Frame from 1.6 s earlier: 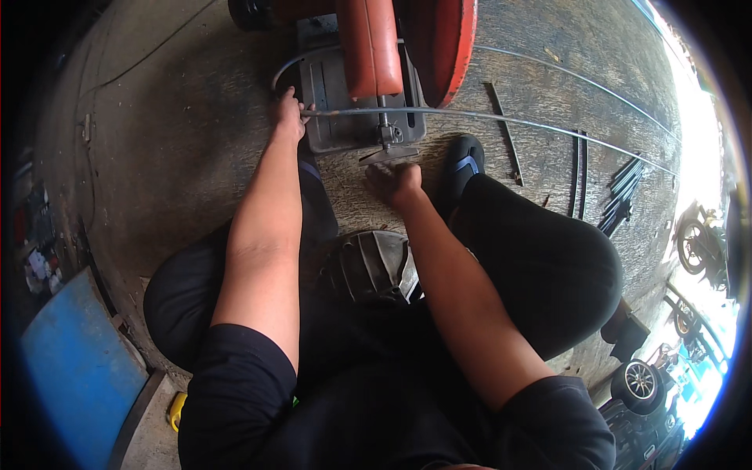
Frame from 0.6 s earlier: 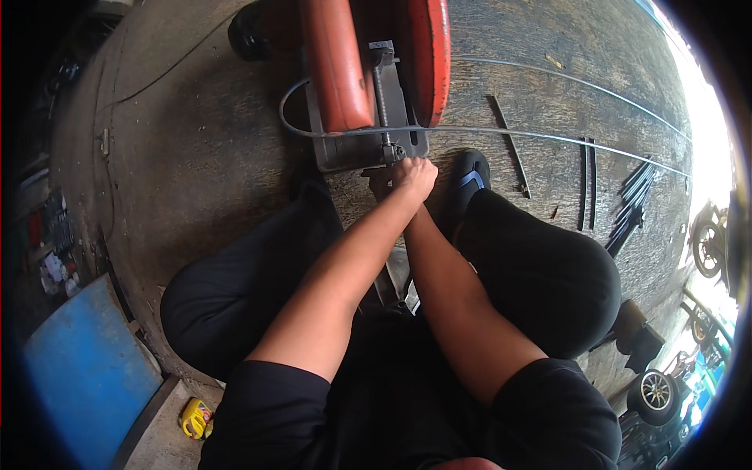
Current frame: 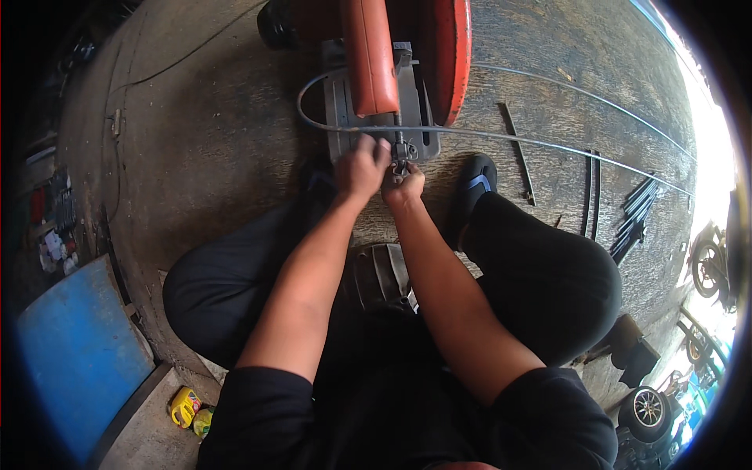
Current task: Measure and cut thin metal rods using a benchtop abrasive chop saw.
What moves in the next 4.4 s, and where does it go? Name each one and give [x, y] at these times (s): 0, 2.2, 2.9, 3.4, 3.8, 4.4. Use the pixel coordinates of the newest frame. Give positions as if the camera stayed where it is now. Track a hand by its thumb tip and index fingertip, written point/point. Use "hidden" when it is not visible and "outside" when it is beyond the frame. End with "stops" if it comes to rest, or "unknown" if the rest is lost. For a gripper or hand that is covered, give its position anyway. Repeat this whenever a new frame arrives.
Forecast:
red abrasive chop saw: [385, 70] [390, 67] [405, 55] [386, 68] [409, 63] [396, 28]
left hand: [383, 146]/[370, 147] outside [403, 38]/[372, 23] [405, 13]/[376, 10] [397, 15]/[351, 3] [402, 17]/[378, 14]
right hand: [407, 164]/[401, 161] [399, 168]/[393, 169] [398, 169]/[390, 166] [390, 172]/[388, 169] [387, 181]/[388, 175] [403, 164]/[398, 159]

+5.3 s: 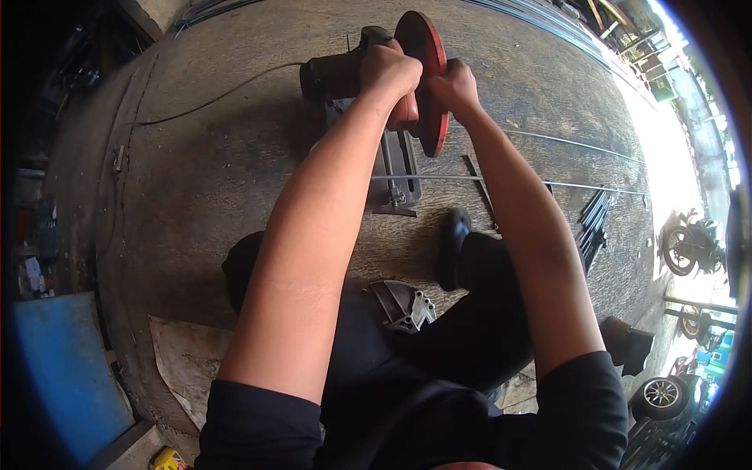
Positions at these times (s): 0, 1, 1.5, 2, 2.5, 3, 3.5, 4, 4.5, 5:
left hand: [404, 76]/[398, 69] [408, 144]/[385, 117] [407, 149]/[385, 126] [408, 154]/[385, 132] [407, 157]/[384, 135] [408, 159]/[383, 137] [407, 161]/[383, 142] [407, 163]/[382, 140] stops
right hand: [426, 74]/[438, 65] [422, 110]/[440, 85] [421, 116]/[439, 92] [421, 120]/[439, 97] [421, 123]/[439, 100] [421, 125]/[438, 103] [421, 128]/[437, 107] [420, 130]/[437, 110] [419, 134]/[437, 112] [418, 136]/[437, 113]

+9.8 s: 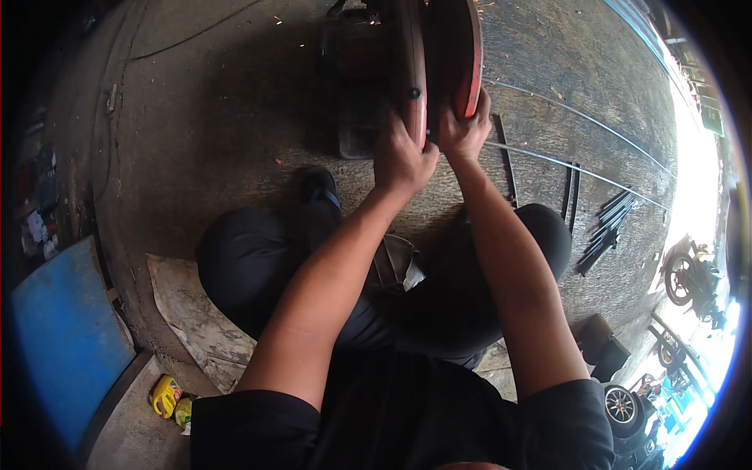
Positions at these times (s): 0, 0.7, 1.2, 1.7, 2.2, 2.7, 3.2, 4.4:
red abrasive chop saw: [411, 65] [411, 66] [417, 79] [416, 92] [416, 92] [416, 90] [416, 78] [414, 70]

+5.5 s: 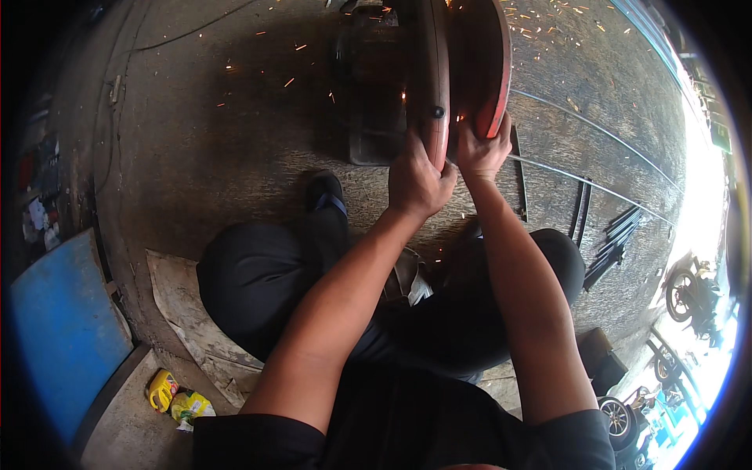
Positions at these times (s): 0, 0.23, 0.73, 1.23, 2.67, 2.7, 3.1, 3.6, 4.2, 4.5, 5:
red abrasive chop saw: [432, 80] [434, 80] [434, 81] [434, 76] [459, 114] [459, 115] [460, 128] [462, 115] [450, 118] [455, 119] [454, 86]
long U-bent metal rod: [535, 163] [535, 163] [535, 163] [535, 163] [535, 163] [535, 163] [502, 158] [511, 157] [512, 153] [502, 150] [490, 149]
left hand: [444, 163]/[414, 120] [444, 161]/[415, 119] [446, 160]/[420, 130] [449, 157]/[421, 122] [503, 20]/[470, 11] [504, 20]/[473, 13] [499, 51]/[477, 58] [460, 114]/[442, 94] [459, 127]/[429, 83] [454, 128]/[431, 104] [416, 127]/[394, 78]
right hand: [462, 117]/[490, 99] [463, 119]/[490, 99] [464, 119]/[491, 101] [463, 116]/[493, 100] [513, 81]/[514, 80] [500, 104]/[508, 105] [479, 148]/[472, 136] [482, 149]/[474, 138] [481, 145]/[474, 138] [517, 130]/[513, 120] [495, 142]/[498, 146]

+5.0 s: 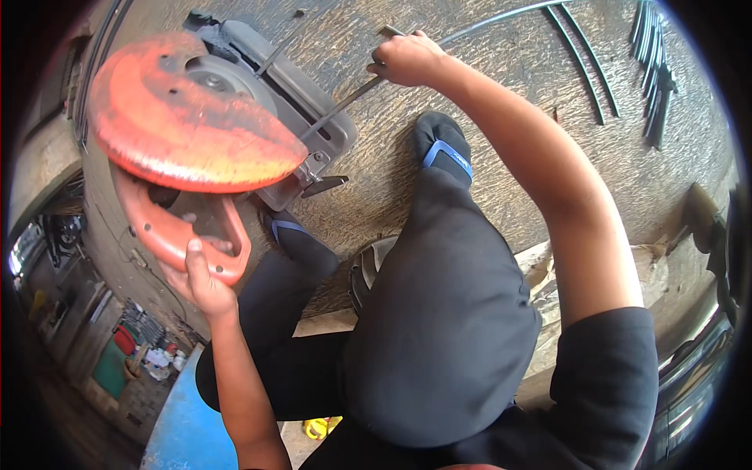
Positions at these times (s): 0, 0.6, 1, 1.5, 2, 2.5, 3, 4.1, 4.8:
red abrasive chop saw: [211, 135] [213, 127] [215, 128] [217, 125] [216, 127] [219, 125] stops
long U-bent metal rod: [376, 82] [363, 88] [361, 90] [362, 90] [363, 90] [379, 79] stops
left hand: [194, 241]/[164, 218] [200, 247]/[170, 223] [214, 242]/[174, 223] [223, 236]/[178, 216] [228, 237]/[189, 220] [237, 231]/[193, 214] stops
right hand: [373, 70]/[388, 66] [374, 69]/[387, 71] [372, 68]/[385, 67] [373, 66]/[386, 66] [373, 65]/[386, 66] [405, 110]/[392, 91] [447, 141]/[443, 127] [388, 65]/[386, 68] [389, 65]/[386, 70]

